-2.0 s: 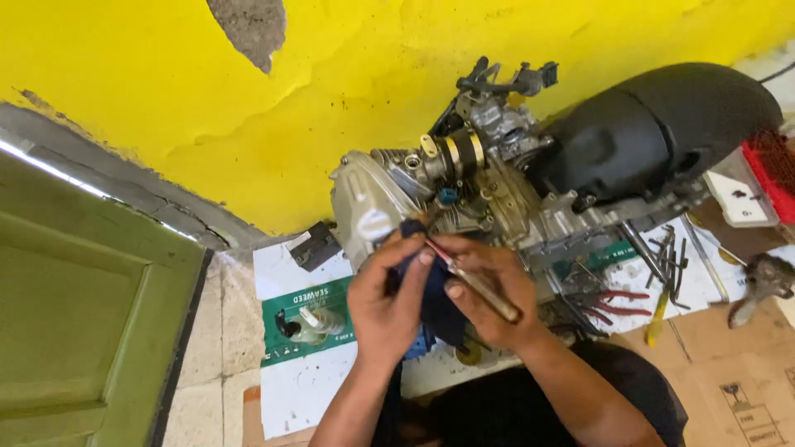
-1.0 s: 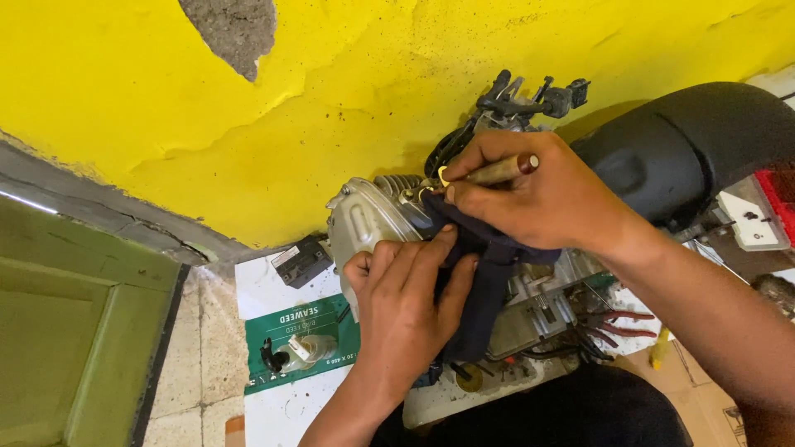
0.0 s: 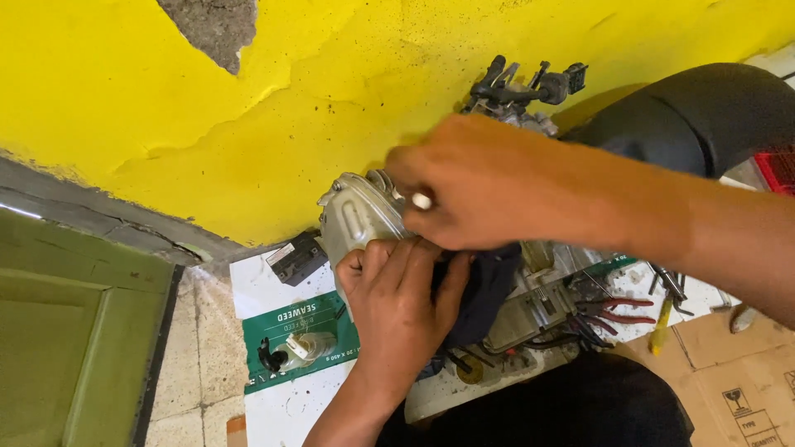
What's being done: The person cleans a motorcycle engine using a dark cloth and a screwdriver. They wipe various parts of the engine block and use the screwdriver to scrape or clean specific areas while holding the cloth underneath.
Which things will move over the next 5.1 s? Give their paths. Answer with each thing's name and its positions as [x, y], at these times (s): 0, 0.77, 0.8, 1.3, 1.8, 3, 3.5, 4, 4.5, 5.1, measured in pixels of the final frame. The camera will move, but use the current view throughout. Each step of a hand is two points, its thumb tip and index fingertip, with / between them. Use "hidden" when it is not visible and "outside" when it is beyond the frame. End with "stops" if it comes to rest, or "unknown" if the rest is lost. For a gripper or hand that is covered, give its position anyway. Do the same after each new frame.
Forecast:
dark navy cloth: [478, 286] [487, 260] [487, 261] [477, 250] [485, 306] [447, 317] [450, 311] [447, 296] [436, 302] [441, 325]
screwdriver with red shaft: [421, 199] [486, 143] [483, 144] [392, 111] [479, 223] [470, 268] [475, 243] [459, 250] [460, 246] hidden
left hand: [463, 251]/[443, 255] [473, 249]/[449, 229] [473, 249]/[449, 229] [463, 247]/[448, 231] [459, 255]/[449, 257] [415, 275]/[403, 230] [397, 211]/[402, 189] [454, 347]/[433, 321] [437, 370]/[437, 369] [437, 363]/[428, 326]
right hand: [410, 216]/[417, 207] [439, 176]/[444, 187] [438, 180]/[443, 190] [389, 172]/[432, 172] [444, 218]/[444, 223] [430, 270]/[422, 246] [462, 262]/[455, 246] [465, 281]/[443, 245] [472, 264]/[463, 227] [451, 248]/[470, 235]

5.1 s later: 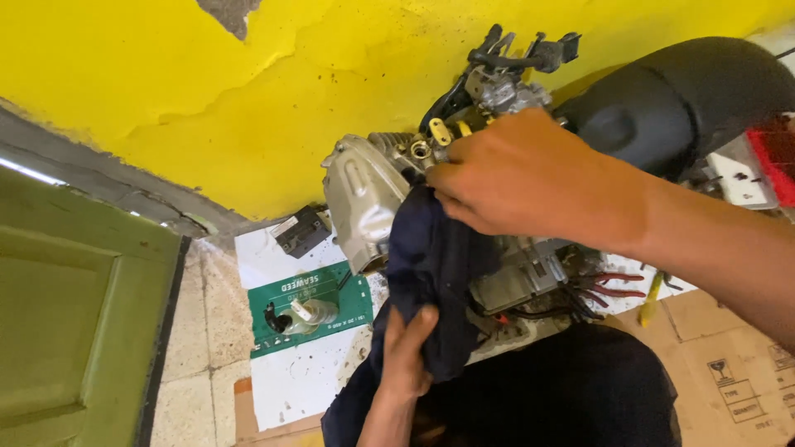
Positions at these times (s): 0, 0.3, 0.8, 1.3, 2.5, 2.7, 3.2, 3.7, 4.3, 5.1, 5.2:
dark navy cloth: [435, 273] [463, 271] [504, 266] [483, 266] [497, 247] [486, 252] [490, 269] [472, 284] [488, 315] [495, 308] [487, 320]
screwdriver with red shaft: hidden hidden hidden hidden hidden hidden [539, 219] hidden hidden [539, 260] [545, 276]
left hand: [431, 311]/[425, 281] [497, 293]/[513, 280] [574, 299]/[553, 314] [468, 299]/[462, 266] [496, 306]/[509, 290] [493, 300]/[493, 258] [480, 295]/[486, 285] [481, 310]/[489, 311] [470, 307]/[489, 291] [491, 361]/[497, 351] [468, 375]/[482, 346]
right hand: [445, 195]/[463, 184] [440, 184]/[457, 185] [468, 176]/[465, 178] [470, 176]/[475, 185] [515, 180]/[519, 163] [484, 193]/[471, 174] [528, 216]/[530, 193] [480, 255]/[480, 231] [470, 227]/[462, 212] [524, 263]/[517, 241] [532, 282]/[523, 276]

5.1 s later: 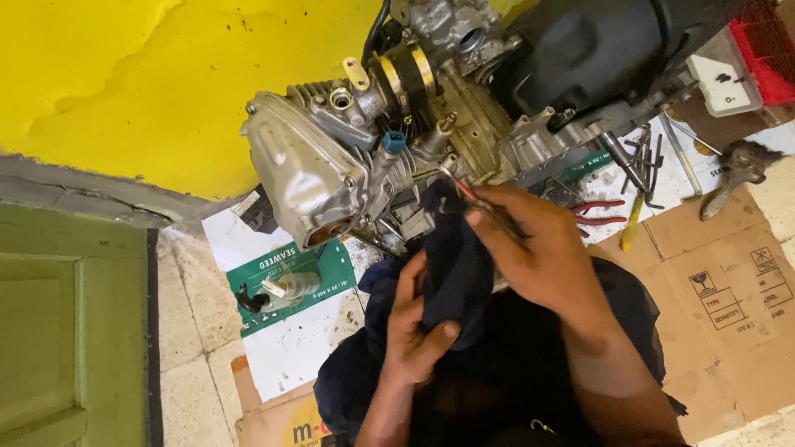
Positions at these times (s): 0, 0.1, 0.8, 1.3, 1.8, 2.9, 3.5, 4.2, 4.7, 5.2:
dark navy cloth: [453, 267] [445, 282] [420, 312] [433, 307] [462, 270] [456, 283] [443, 259] [459, 270] [475, 293] [465, 288]
screwdriver with red shaft: [491, 211] [500, 227] [466, 300] [460, 256] [454, 206] hidden [456, 213] hidden hidden hidden
left hand: [451, 324]/[460, 311] [425, 344]/[444, 308] [390, 317]/[396, 292] [422, 286]/[408, 271] [457, 232]/[419, 210] [429, 227]/[445, 203] [423, 217]/[433, 200] [418, 202]/[427, 173] [446, 242]/[466, 220] [440, 236]/[444, 206]
right hand: [474, 217]/[467, 192] [486, 236]/[479, 229] [449, 291]/[454, 310] [454, 298]/[469, 305] [455, 199]/[435, 180] [427, 213]/[422, 192] [448, 213]/[433, 186] [424, 180]/[426, 176] [440, 218]/[443, 208] [446, 220]/[439, 203]

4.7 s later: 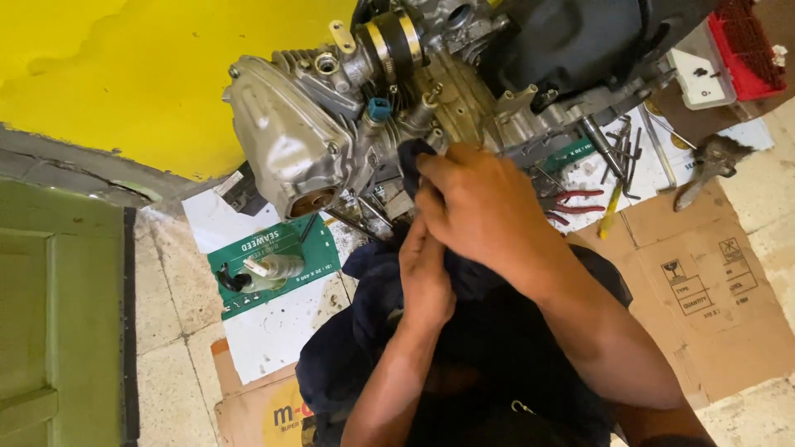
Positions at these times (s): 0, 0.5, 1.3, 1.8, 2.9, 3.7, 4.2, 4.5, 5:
dark navy cloth: [457, 263] [447, 258] [451, 260] [443, 262] [438, 251] [409, 263] [414, 285] [425, 277] [418, 274]
screwdriver with red shaft: hidden hidden hidden hidden hidden [471, 249] [450, 263] [447, 250] [440, 247]
left hand: [430, 215]/[450, 194] [424, 207]/[429, 179] [412, 202]/[412, 168] [403, 201]/[412, 161] [396, 195]/[408, 164] [367, 243]/[373, 244] [396, 244]/[407, 253] [411, 227]/[432, 247] [406, 223]/[403, 216]
right hand: [424, 187]/[427, 178] [430, 187]/[423, 171] [410, 166]/[406, 156] [395, 162]/[401, 155] [386, 149]/[387, 136] [458, 257]/[455, 243] [424, 270]/[416, 260] [440, 254]/[430, 234] [434, 258]/[436, 231]

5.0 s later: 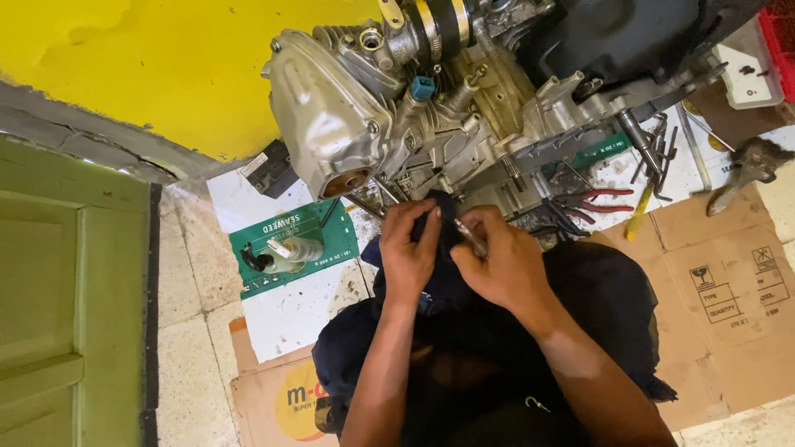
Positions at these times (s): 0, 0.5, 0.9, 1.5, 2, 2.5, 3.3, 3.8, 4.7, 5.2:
dark navy cloth: [445, 261] [424, 269] [422, 270] [409, 263] [426, 283] [452, 219] [416, 188] [435, 264] [413, 190] [419, 226]
screwdriver with red shaft: [468, 235] [415, 235] [397, 214] [422, 232] [396, 220] [381, 193] hidden hidden hidden hidden
left hand: [436, 209]/[433, 202] [426, 181]/[419, 178] [415, 194]/[415, 181] [430, 184]/[428, 182] [429, 186]/[422, 174] [386, 200]/[377, 199] [414, 191]/[412, 184] [404, 243]/[417, 231] [420, 188]/[414, 212] [430, 175]/[425, 200]
right hand: [462, 245]/[465, 219] [416, 241]/[421, 211] [416, 206]/[417, 196] [422, 222]/[419, 204] [405, 224]/[408, 187] [365, 257]/[361, 243] [390, 256]/[434, 249] [362, 244]/[391, 238] [397, 232]/[422, 249] [482, 210]/[464, 230]

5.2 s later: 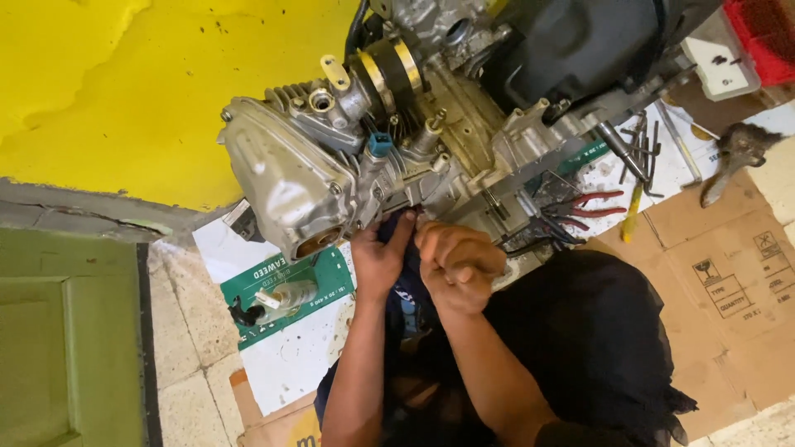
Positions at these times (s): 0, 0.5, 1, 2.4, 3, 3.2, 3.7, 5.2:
dark navy cloth: [405, 267] [419, 271] [411, 281] [412, 289] [409, 295] [410, 296] [406, 298] [423, 292]
screwdriver with red shaft: hidden [384, 281] [472, 334] [496, 243] [477, 277] [416, 241] hidden hidden
left hand: [410, 213]/[408, 239] [382, 254]/[379, 246] [401, 231]/[391, 218] [397, 233]/[405, 214] [398, 232]/[395, 217] [398, 233]/[396, 218] [394, 232]/[390, 220] [407, 217]/[403, 234]
right hand: [459, 265]/[446, 280] [362, 369]/[395, 361] [485, 355]/[493, 353] [488, 267]/[475, 235] [475, 298]/[469, 266] [424, 248]/[426, 252] [421, 252]/[429, 244] [428, 243]/[430, 246]

